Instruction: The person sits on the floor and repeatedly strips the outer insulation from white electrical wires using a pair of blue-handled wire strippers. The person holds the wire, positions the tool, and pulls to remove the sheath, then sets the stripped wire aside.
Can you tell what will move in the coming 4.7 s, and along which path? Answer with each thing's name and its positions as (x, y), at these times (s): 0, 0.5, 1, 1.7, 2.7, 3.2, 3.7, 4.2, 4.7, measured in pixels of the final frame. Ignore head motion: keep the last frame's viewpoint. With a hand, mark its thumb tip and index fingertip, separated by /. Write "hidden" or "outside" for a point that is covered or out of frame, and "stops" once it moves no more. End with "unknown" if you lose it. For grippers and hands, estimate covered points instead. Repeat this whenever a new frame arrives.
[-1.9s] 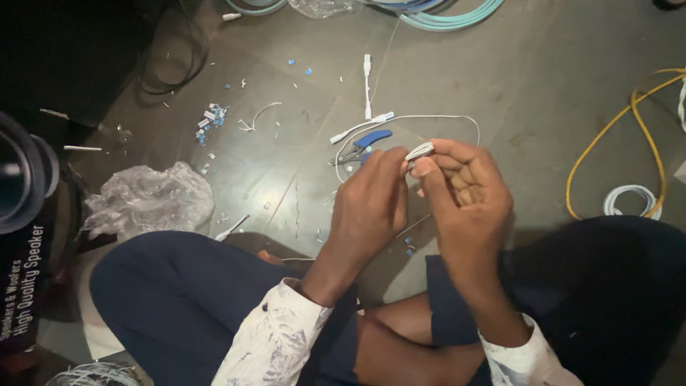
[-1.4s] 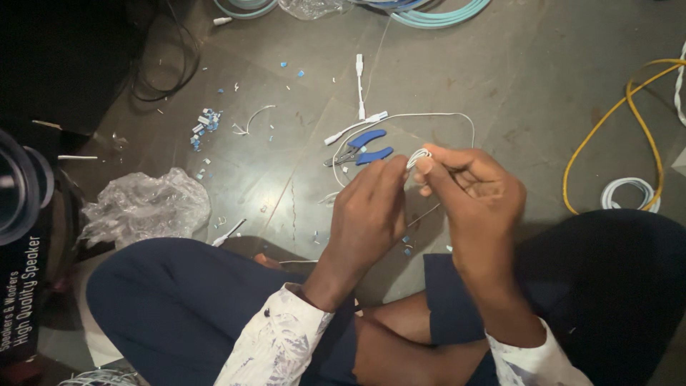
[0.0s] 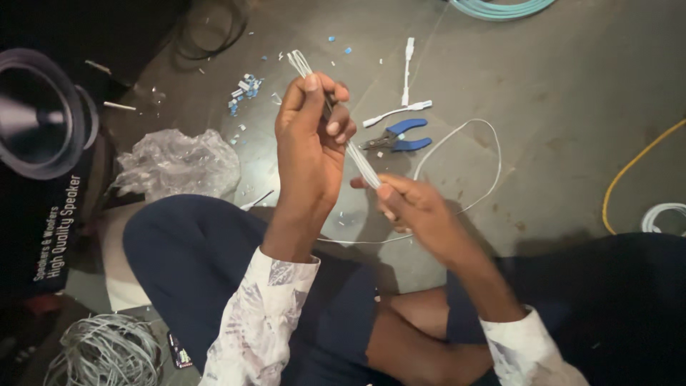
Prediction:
folded white wire bundle: (345, 139) (349, 155) (420, 180) (432, 167) (454, 148) (450, 174) (449, 146) (460, 147) (466, 158)
left hand: (312, 82)/(327, 90) (203, 65)/(239, 85) (423, 176)/(416, 185) (421, 166)/(421, 167) (394, 143)/(378, 163) (445, 165)/(439, 191) (434, 150)/(433, 172) (446, 156)/(452, 154) (450, 170)/(455, 162)
right hand: (380, 192)/(358, 187) (427, 188)/(417, 184) (441, 185)/(425, 175) (444, 171)/(439, 157) (529, 140)/(527, 130) (465, 170)/(456, 162) (473, 159)/(472, 142) (472, 155)/(471, 140) (472, 164)/(469, 155)

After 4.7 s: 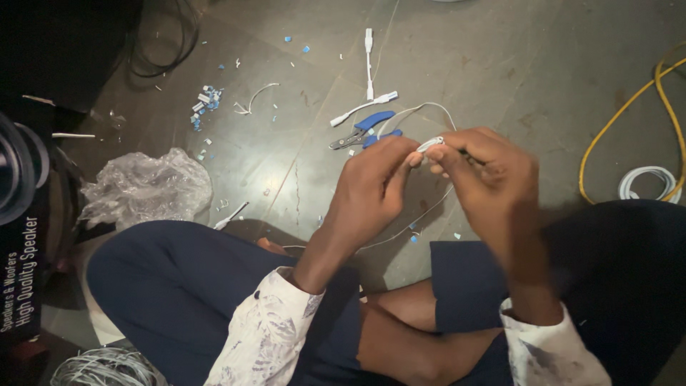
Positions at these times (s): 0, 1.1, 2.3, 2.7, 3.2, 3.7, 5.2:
folded white wire bundle: (429, 145) (434, 157) (322, 163) (329, 170) (322, 192) (416, 144) (427, 158)
left hand: (414, 160)/(419, 150) (423, 172)/(430, 160) (262, 91)/(288, 101) (207, 79)/(219, 92) (397, 175)/(389, 182) (396, 159)/(395, 156) (409, 162)/(410, 189)
right hand: (436, 151)/(432, 142) (439, 161)/(438, 155) (357, 198)/(354, 218) (389, 186)/(392, 187) (415, 187)/(413, 186) (434, 150)/(430, 143) (441, 160)/(430, 134)

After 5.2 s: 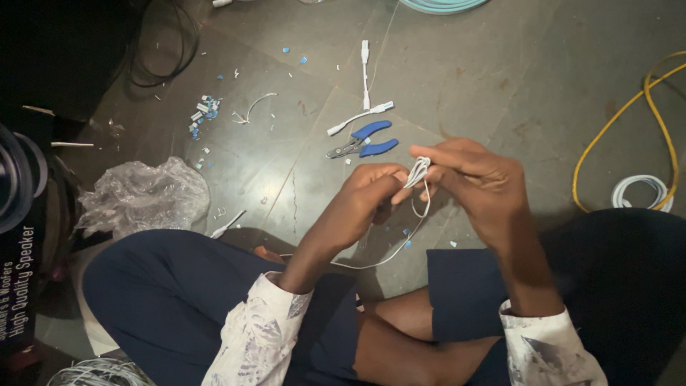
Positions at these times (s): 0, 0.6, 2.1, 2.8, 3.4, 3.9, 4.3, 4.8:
folded white wire bundle: (417, 172) (436, 159) (317, 170) (318, 179) (381, 127) (230, 60) (37, 147) outside
loose coil of grey-white wire: (96, 374) (96, 374) (96, 374) (96, 374) (96, 374) (96, 374) (96, 374) (89, 253)
left hand: (399, 176)/(400, 203) (420, 166)/(436, 165) (251, 112)/(269, 120) (392, 189)/(384, 190) (362, 133)/(359, 136) (201, 68)/(222, 87) outside/(4, 143) outside
right hand: (431, 174)/(419, 148) (432, 162)/(429, 150) (356, 207)/(352, 226) (405, 194)/(399, 190) (392, 131)/(391, 125) outside unknown

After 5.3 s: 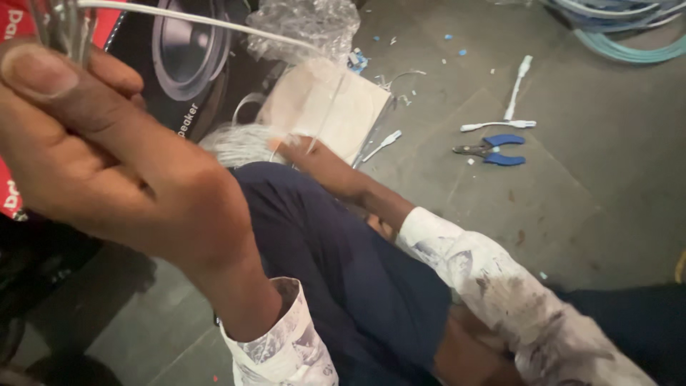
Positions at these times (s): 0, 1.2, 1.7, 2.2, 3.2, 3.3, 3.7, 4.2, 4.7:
folded white wire bundle: (64, 27) (677, 161) (605, 159) (587, 177) (592, 214) (597, 214) (599, 220) (598, 223) (594, 210)
loose coil of grey-white wire: (241, 146) outside outside stops
left hand: (104, 110)/(159, 102) (675, 150)/(635, 173) (581, 166)/(582, 162) (576, 169)/(554, 196) (593, 207)/(606, 234) (600, 205)/(611, 236) (585, 208)/(604, 239) (584, 213)/(603, 241) (589, 192)/(568, 222)
right hand: (276, 146)/(280, 163) outside (633, 173)/(629, 171) (639, 179)/(619, 178) (628, 207)/(611, 192) (631, 211)/(627, 185) (636, 225)/(629, 198) (648, 228)/(628, 198) (612, 213)/(612, 185)

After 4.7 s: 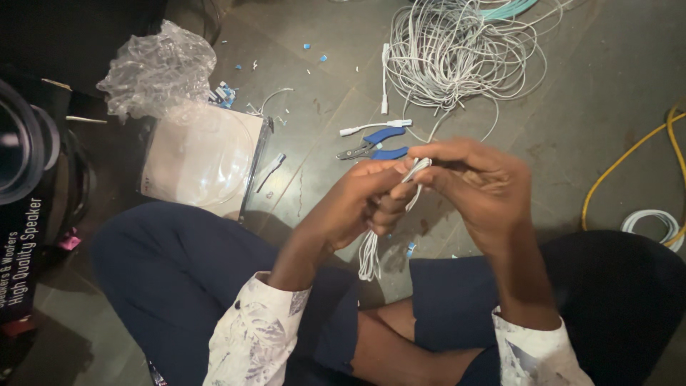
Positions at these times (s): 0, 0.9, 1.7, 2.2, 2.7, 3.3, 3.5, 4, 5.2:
folded white wire bundle: (409, 177) (428, 153) (329, 164) (326, 162) (366, 193) (430, 186) (429, 153) (425, 151) (431, 168)
left hand: (401, 160)/(394, 194) (418, 163)/(420, 180) (270, 100)/(286, 112) (254, 103)/(276, 110) (344, 147)/(356, 133) (416, 181)/(407, 185) (409, 152)/(403, 175) (408, 149)/(410, 178) (434, 179)/(448, 161)
right hand: (422, 176)/(418, 149) (431, 152)/(430, 131) (354, 193)/(341, 208) (370, 205)/(372, 206) (401, 202)/(405, 201) (432, 197)/(427, 189) (463, 163)/(448, 164) (440, 159)/(439, 134) (446, 170)/(439, 156)

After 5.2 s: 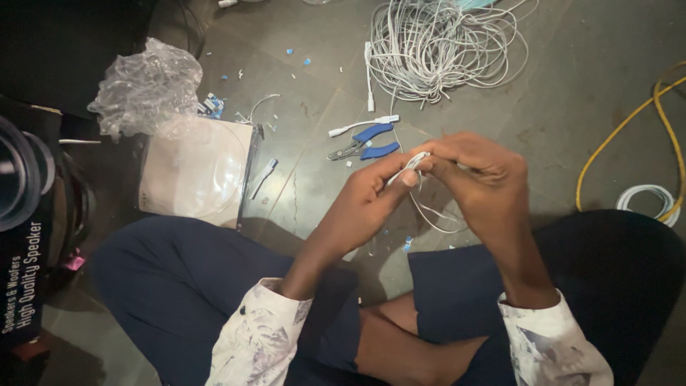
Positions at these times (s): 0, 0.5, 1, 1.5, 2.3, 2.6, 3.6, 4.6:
folded white wire bundle: (414, 163) (395, 141) (338, 150) (324, 173) (326, 194) (373, 186) (419, 174) (400, 158)
left hand: (417, 174)/(432, 155) (393, 155)/(408, 139) (314, 124)/(330, 133) (262, 115)/(279, 126) (155, 104)/(179, 153) (345, 165)/(348, 159) (400, 175)/(397, 192) (381, 157)/(388, 189)
right hand: (429, 164)/(421, 151) (409, 157)/(405, 126) (363, 182)/(358, 183) (352, 198)/(353, 214) (401, 228)/(402, 221) (410, 209)/(407, 201) (438, 180)/(434, 167) (424, 167)/(429, 157)

